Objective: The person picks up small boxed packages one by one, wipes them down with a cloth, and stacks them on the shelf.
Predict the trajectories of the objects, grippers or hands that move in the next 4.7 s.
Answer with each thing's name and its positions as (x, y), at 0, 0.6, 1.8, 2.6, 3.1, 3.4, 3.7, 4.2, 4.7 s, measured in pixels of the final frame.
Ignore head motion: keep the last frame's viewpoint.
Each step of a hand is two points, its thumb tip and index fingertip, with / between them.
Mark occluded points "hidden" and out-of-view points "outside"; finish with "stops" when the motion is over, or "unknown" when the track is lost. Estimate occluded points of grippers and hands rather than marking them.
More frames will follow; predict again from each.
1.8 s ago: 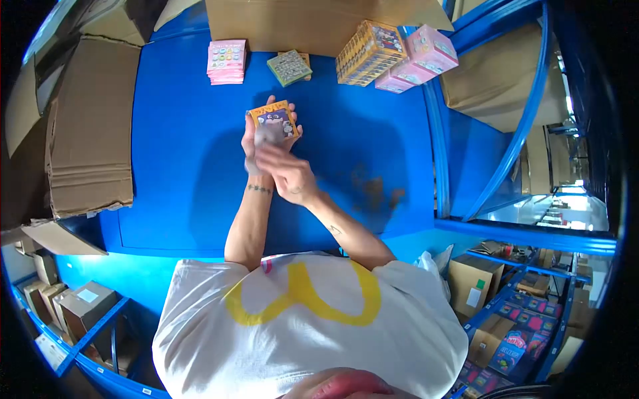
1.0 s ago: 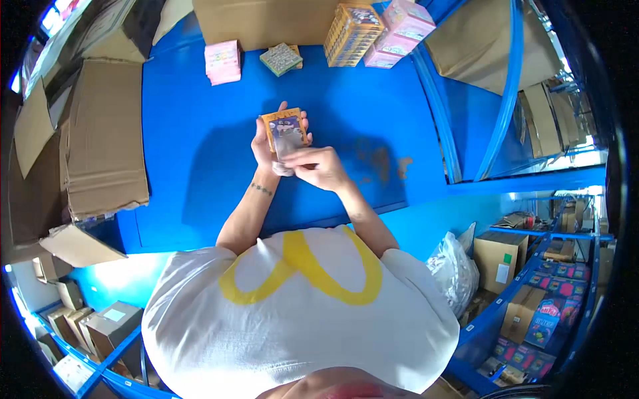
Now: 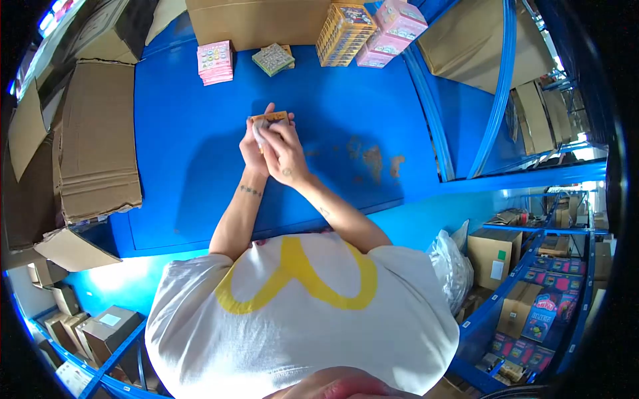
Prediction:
orange box with purple cartoon picture: (273, 128) (283, 136) (281, 133) (278, 133) (269, 130) (280, 132) (279, 131) (264, 118) (287, 92)
pale gray cloth: (265, 129) (299, 112) (307, 142) (281, 148) (268, 150) (300, 161) (292, 110) (283, 189) (283, 189)
left hand: (251, 116)/(276, 104) (265, 123)/(294, 111) (265, 118)/(282, 112) (249, 119)/(282, 110) (245, 121)/(275, 107) (258, 121)/(277, 110) (272, 125)/(278, 115) (252, 120)/(245, 110) (258, 118)/(261, 103)
right hand: (268, 141)/(260, 129) (309, 121)/(301, 104) (308, 151)/(300, 142) (284, 153)/(271, 146) (266, 166)/(253, 165) (303, 160)/(291, 155) (298, 120)/(286, 111) (286, 165)/(282, 150) (292, 114)/(296, 85)

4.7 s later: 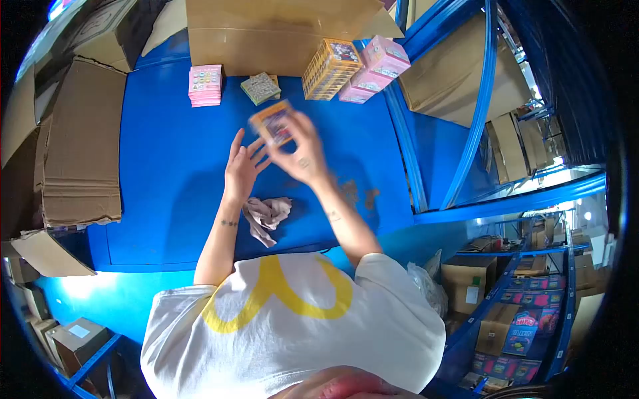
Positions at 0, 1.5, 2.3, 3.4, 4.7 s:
orange box with purple cartoon picture: (274, 124) (344, 47) stops
green cartoon box: (261, 88) (257, 88) (224, 150) (234, 151) (241, 155)
pale gray cloth: (266, 217) (266, 217) (255, 222) (224, 163) (243, 152)
left hand: (244, 146)/(247, 132) (227, 147)/(236, 140) (197, 144)/(215, 126) (210, 148)/(231, 130) (216, 145)/(239, 130)
right hand: (277, 145)/(283, 117) (253, 102)/(264, 83) (249, 204)/(249, 177) (231, 175)/(219, 158) (247, 161)/(237, 151)

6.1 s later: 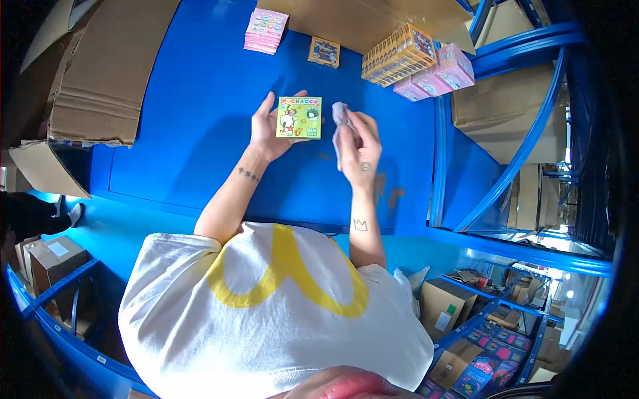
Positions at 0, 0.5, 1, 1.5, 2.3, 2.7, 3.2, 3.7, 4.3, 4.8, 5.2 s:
green cartoon box: (299, 118) (287, 108) (291, 105) (301, 118) (271, 96) (291, 106) (431, 35) (424, 39) stops
orange box with blue cartoon picture: (324, 51) (324, 51) (324, 51) (324, 51) (324, 51) (324, 51) (324, 51) (324, 51) (324, 51) (316, 59) (255, 100)
pale gray cloth: (340, 122) (269, 130) (289, 145) (306, 130) (271, 162) (290, 158) (290, 158) (290, 158) (290, 158) (290, 158) (278, 150)
left hand: (277, 94)/(303, 94) (261, 92)/(293, 86) (270, 99)/(293, 89) (308, 130)/(302, 92) (246, 92)/(264, 79) (269, 100)/(282, 81) (273, 95)/(291, 88) (267, 94)/(284, 87) (265, 95)/(282, 88) (251, 89)/(269, 83) (226, 90)/(260, 76)
right hand: (343, 128)/(342, 115) (278, 131)/(272, 118) (298, 142)/(293, 126) (320, 134)/(308, 122) (271, 154)/(274, 136) (301, 133)/(314, 114) (415, 49)/(432, 52) (417, 49)/(433, 53) (387, 49)/(403, 44) (303, 79)/(321, 68) (269, 152)/(275, 129)

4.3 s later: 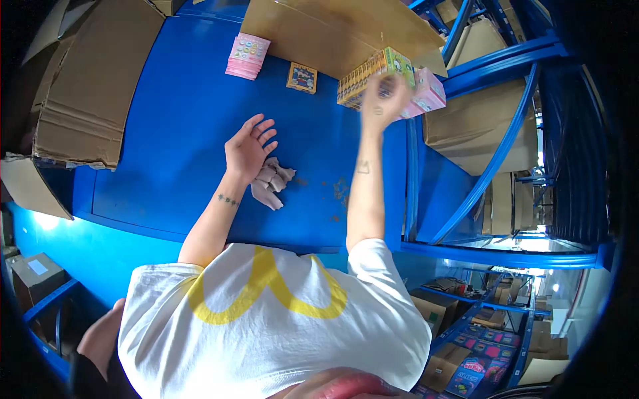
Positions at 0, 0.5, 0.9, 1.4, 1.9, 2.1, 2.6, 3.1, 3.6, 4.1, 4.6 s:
orange box with blue cartoon picture: (303, 78) (295, 86) (237, 127) (265, 139) (271, 150) (282, 146) (277, 156) (277, 151) (276, 155) (280, 152) (282, 147)
pale gray cloth: (271, 183) (271, 183) (259, 175) (306, 139) (277, 129) (256, 150) (288, 136) (266, 166) (283, 137) (270, 180) (292, 160)
left hand: (247, 123)/(263, 116) (233, 116)/(251, 110) (209, 116)/(241, 103) (232, 122)/(267, 117) (247, 130)/(283, 131) (256, 126)/(293, 130) (255, 132)/(294, 137) (254, 126)/(288, 129) (267, 131)/(284, 146) (277, 131)/(281, 138) (260, 126)/(284, 118)
right hand: (363, 77)/(379, 73) (282, 105)/(300, 95) (251, 178)/(257, 156) (298, 139)/(305, 123) (276, 153)/(269, 142) (270, 154)/(263, 143) (284, 160)/(283, 147) (270, 178)/(266, 168) (292, 153)/(284, 144) (285, 182)/(274, 176) (298, 160)/(298, 143)

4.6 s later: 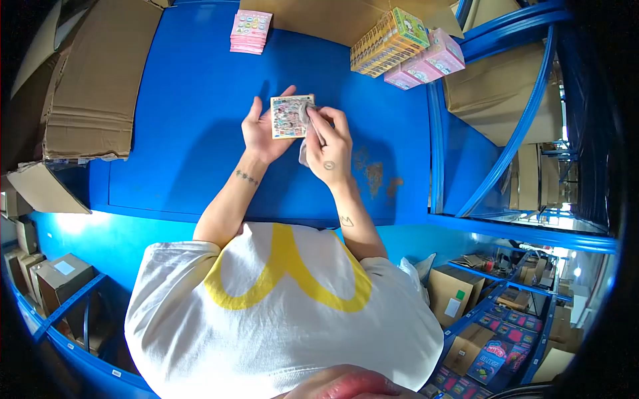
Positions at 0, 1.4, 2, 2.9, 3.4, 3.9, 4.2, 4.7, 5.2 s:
orange box with blue cartoon picture: (293, 117) (299, 132) (298, 114) (293, 109) (428, 28) (416, 25) stops
pale gray cloth: (306, 130) (307, 103) (307, 140) (294, 157) stops
left hand: (268, 97)/(293, 87) (309, 146)/(300, 90) (292, 115)/(278, 82) (284, 103)/(284, 93) (275, 101)/(285, 95) (275, 105)/(284, 99) stops
right hand: (310, 128)/(308, 110) (322, 115)/(313, 102) (320, 130)/(322, 119) (302, 136)/(311, 106) (412, 48)/(442, 48) (403, 32)/(425, 35) (401, 30)/(424, 33) (399, 31)/(432, 37) (400, 31)/(440, 39)

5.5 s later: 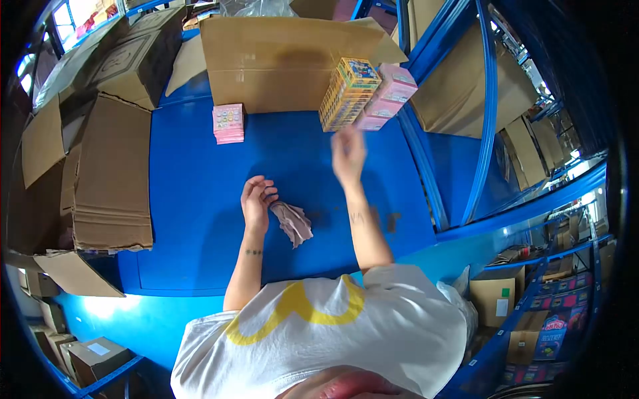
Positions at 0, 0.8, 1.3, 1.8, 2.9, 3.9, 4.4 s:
pale gray cloth: (293, 222) (331, 212) (337, 218) (346, 192) (317, 174) (261, 189) (281, 165)
flat pink packet: (228, 117) (231, 113) (218, 112) (268, 167) (284, 187) (277, 189) (274, 189)
left hand: (260, 185)/(261, 176) (246, 114)/(217, 108) (225, 119)/(211, 109) (249, 164)/(268, 143) (254, 169)/(290, 158) (238, 181)/(272, 166) (244, 175)/(277, 161)
right hand: (329, 146)/(334, 137) (354, 211)/(341, 198) (361, 213)/(349, 200) (359, 185)/(351, 172) (311, 187)/(306, 165) (259, 198)/(253, 182) (282, 178)/(272, 168)

